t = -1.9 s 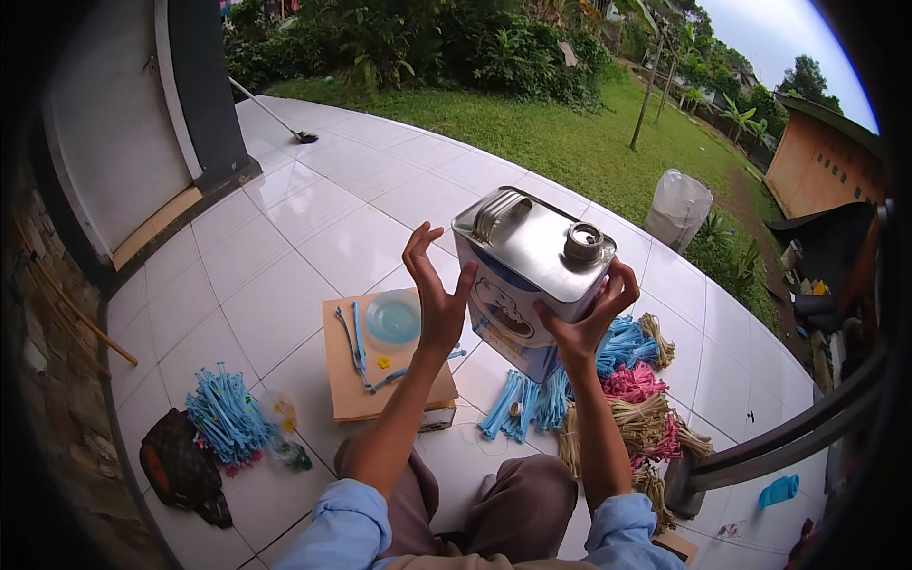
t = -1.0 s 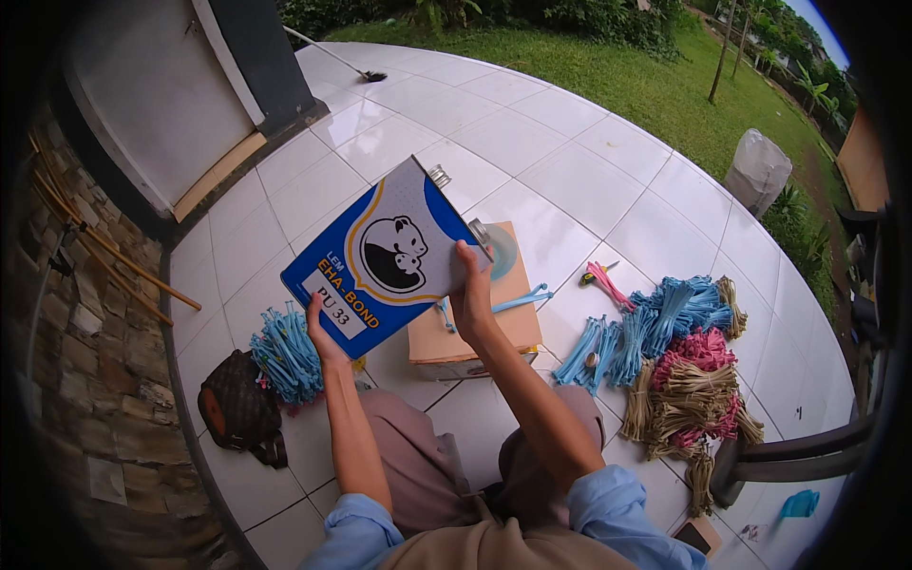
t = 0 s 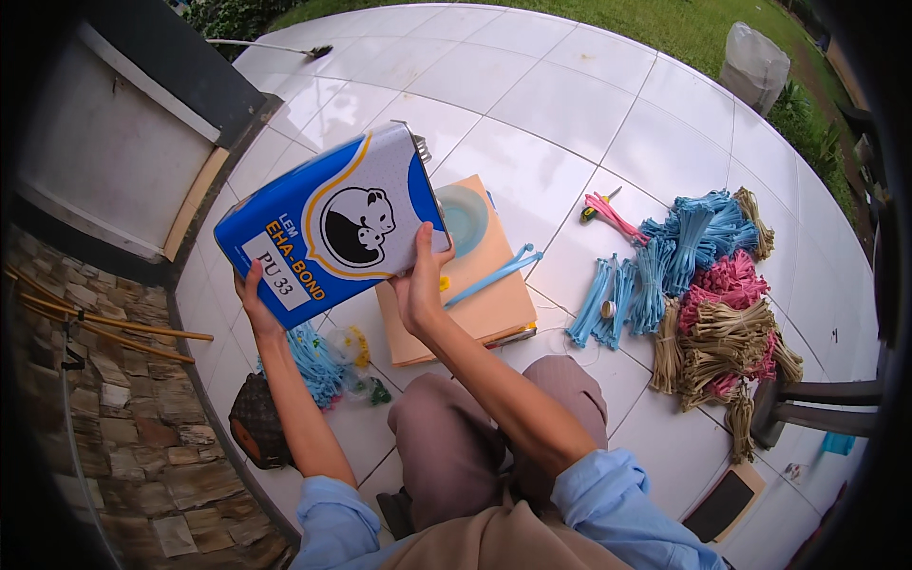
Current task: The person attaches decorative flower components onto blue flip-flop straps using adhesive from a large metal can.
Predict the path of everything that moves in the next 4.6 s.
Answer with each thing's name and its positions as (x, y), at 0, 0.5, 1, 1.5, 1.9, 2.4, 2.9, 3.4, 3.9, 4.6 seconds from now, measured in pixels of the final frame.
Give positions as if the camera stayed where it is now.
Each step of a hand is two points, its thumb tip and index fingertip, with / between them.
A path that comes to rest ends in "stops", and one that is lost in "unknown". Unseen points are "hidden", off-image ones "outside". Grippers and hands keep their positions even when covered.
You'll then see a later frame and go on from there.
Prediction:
large blue and white metal adhesive can: (335, 225) (340, 227) (341, 212) (334, 218) (328, 215) (325, 217) (336, 206) (327, 222) (336, 216) (336, 221)
left hand: (255, 260)/(255, 241) (254, 255)/(264, 238) (253, 233)/(260, 216) (242, 242)/(248, 226) (238, 242)/(244, 226) (233, 235)/(234, 221) (244, 227)/(252, 214) (238, 236)/(246, 223) (250, 237)/(261, 226) (254, 247)/(268, 236)
right hand: (432, 222)/(438, 226) (432, 230)/(440, 238) (431, 216)/(442, 224) (423, 224)/(435, 233) (413, 224)/(429, 229) (407, 228)/(422, 233) (411, 223)/(432, 224) (402, 233)/(421, 241) (402, 228)/(431, 227) (393, 231)/(436, 224)

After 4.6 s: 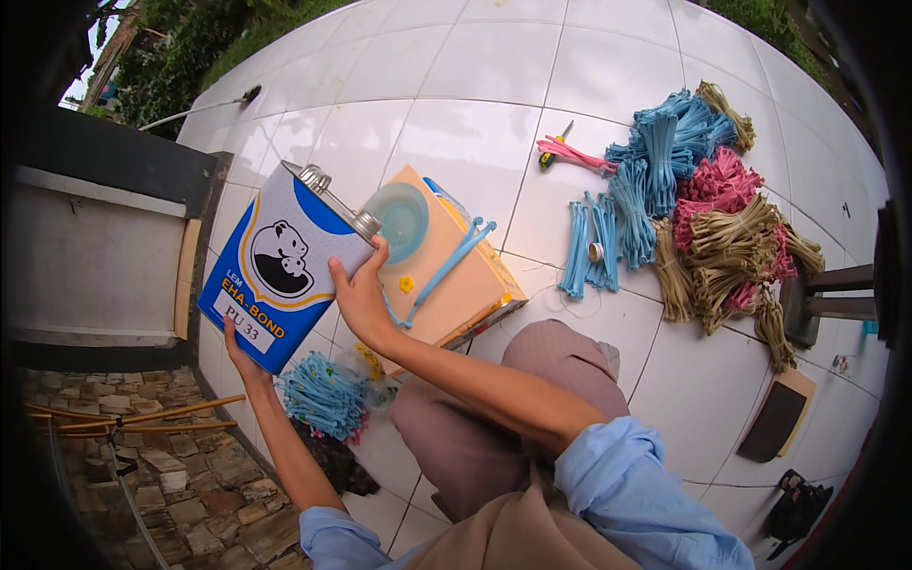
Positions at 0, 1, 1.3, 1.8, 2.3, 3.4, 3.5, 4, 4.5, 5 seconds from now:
large blue and white metal adhesive can: (285, 265) (271, 279) (250, 250) (538, 87) (530, 151) (515, 149) (508, 155) stops
small round can cap: (596, 252) (596, 252) (596, 252) (596, 252) (596, 252) (596, 252) (596, 252) (591, 249) (547, 135) (538, 142)
left hand: (227, 315)/(239, 298) (283, 357)/(287, 322) (279, 328)/(283, 282) (501, 164)/(485, 154) (523, 183)/(500, 169) (523, 190)/(496, 175) (541, 210)/(518, 186) (591, 256)/(589, 233) (535, 163)/(512, 134) (533, 154)/(514, 128)
right hand: (334, 256)/(375, 233) (269, 275)/(304, 180) (215, 310)/(239, 122) (516, 85)/(656, 4) (526, 170)/(578, 130) (541, 204)/(573, 164) (575, 205)/(598, 175) (596, 264)/(592, 237) (552, 149)/(543, 122) (544, 149)/(534, 135)

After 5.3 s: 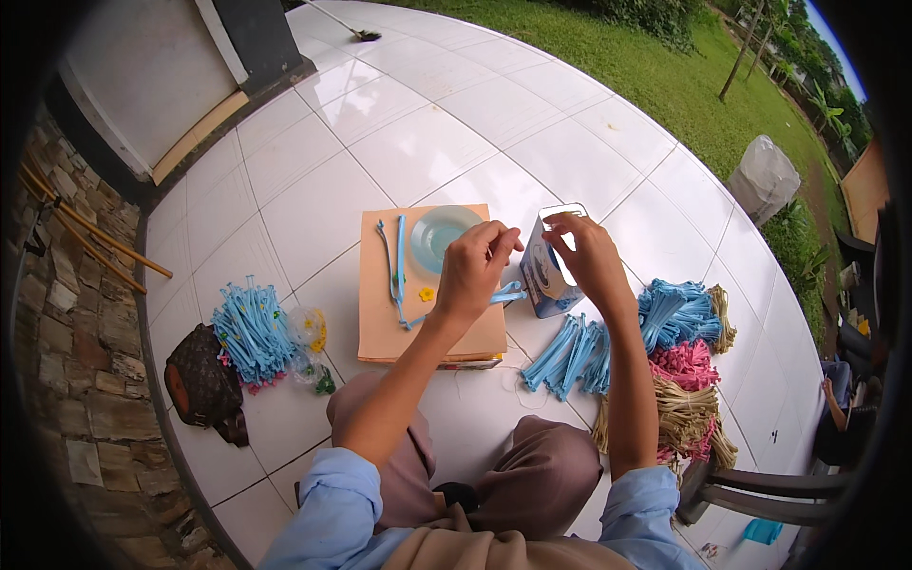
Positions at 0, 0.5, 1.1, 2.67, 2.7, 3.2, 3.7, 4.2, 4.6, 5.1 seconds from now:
small yellow flower decoration: (426, 294) (426, 294) (440, 279) (444, 265) (443, 264) (490, 258) (499, 248) (491, 235) (466, 238) (455, 239)
blue V-shaped flip-flop strap: (502, 296) (502, 296) (502, 296) (502, 296) (502, 296) (476, 303) (450, 273) (415, 225) (420, 240) (443, 230)
left hand: (514, 232)/(514, 245) (431, 286)/(431, 279) (442, 278)/(439, 275) (443, 262)/(452, 264) (444, 263)/(454, 265) (455, 301)/(448, 293) (426, 278)/(424, 277) (430, 277)/(411, 248) (425, 274)/(411, 244) (430, 274)/(417, 251)
right hand: (549, 235)/(553, 225) (460, 292)/(457, 291) (466, 268)/(471, 252) (461, 266)/(461, 244) (460, 266)/(460, 244) (501, 255)/(504, 229) (512, 248)/(539, 222) (505, 237)/(535, 211) (478, 242)/(512, 216) (470, 242)/(507, 205)

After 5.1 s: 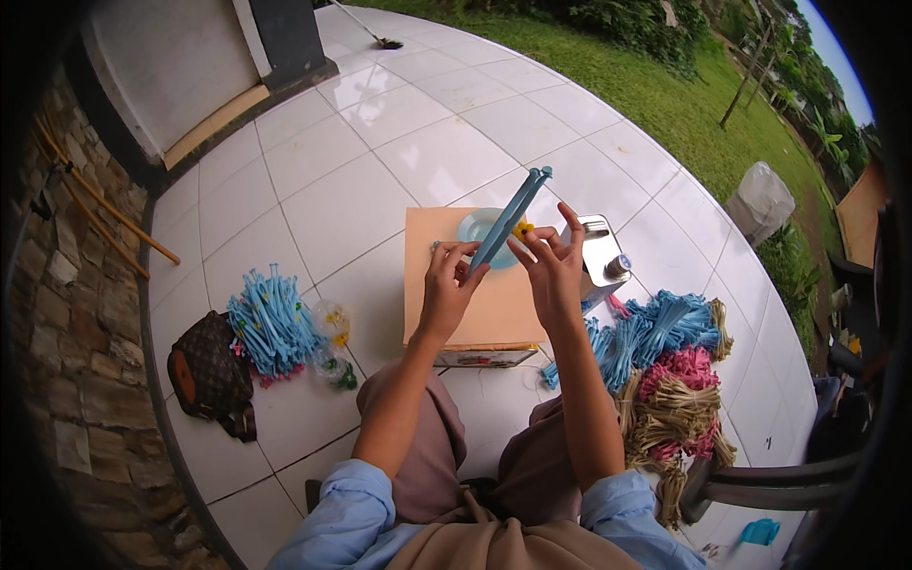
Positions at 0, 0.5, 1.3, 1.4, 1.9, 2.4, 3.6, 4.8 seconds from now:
small yellow flower decoration: (523, 229) (522, 236) (540, 242) (533, 251) (511, 260) (509, 260) (499, 259) (481, 257)
blue V-shaped flip-flop strap: (504, 224) (488, 244) (469, 264) (469, 267) (475, 273) (475, 273) (468, 274) (462, 273)
left hand: (485, 264)/(475, 242) (485, 265)/(474, 262) (485, 265)/(456, 278) (489, 267)/(460, 280) (498, 271)/(469, 282) (496, 270)/(470, 280) (492, 273)/(466, 285) (481, 266)/(454, 284)
right hand: (531, 235)/(557, 207) (526, 244)/(561, 205) (545, 246)/(583, 226) (539, 254)/(574, 232) (518, 262)/(549, 248) (516, 259)/(550, 251) (505, 258)/(542, 252) (485, 252)/(521, 235)

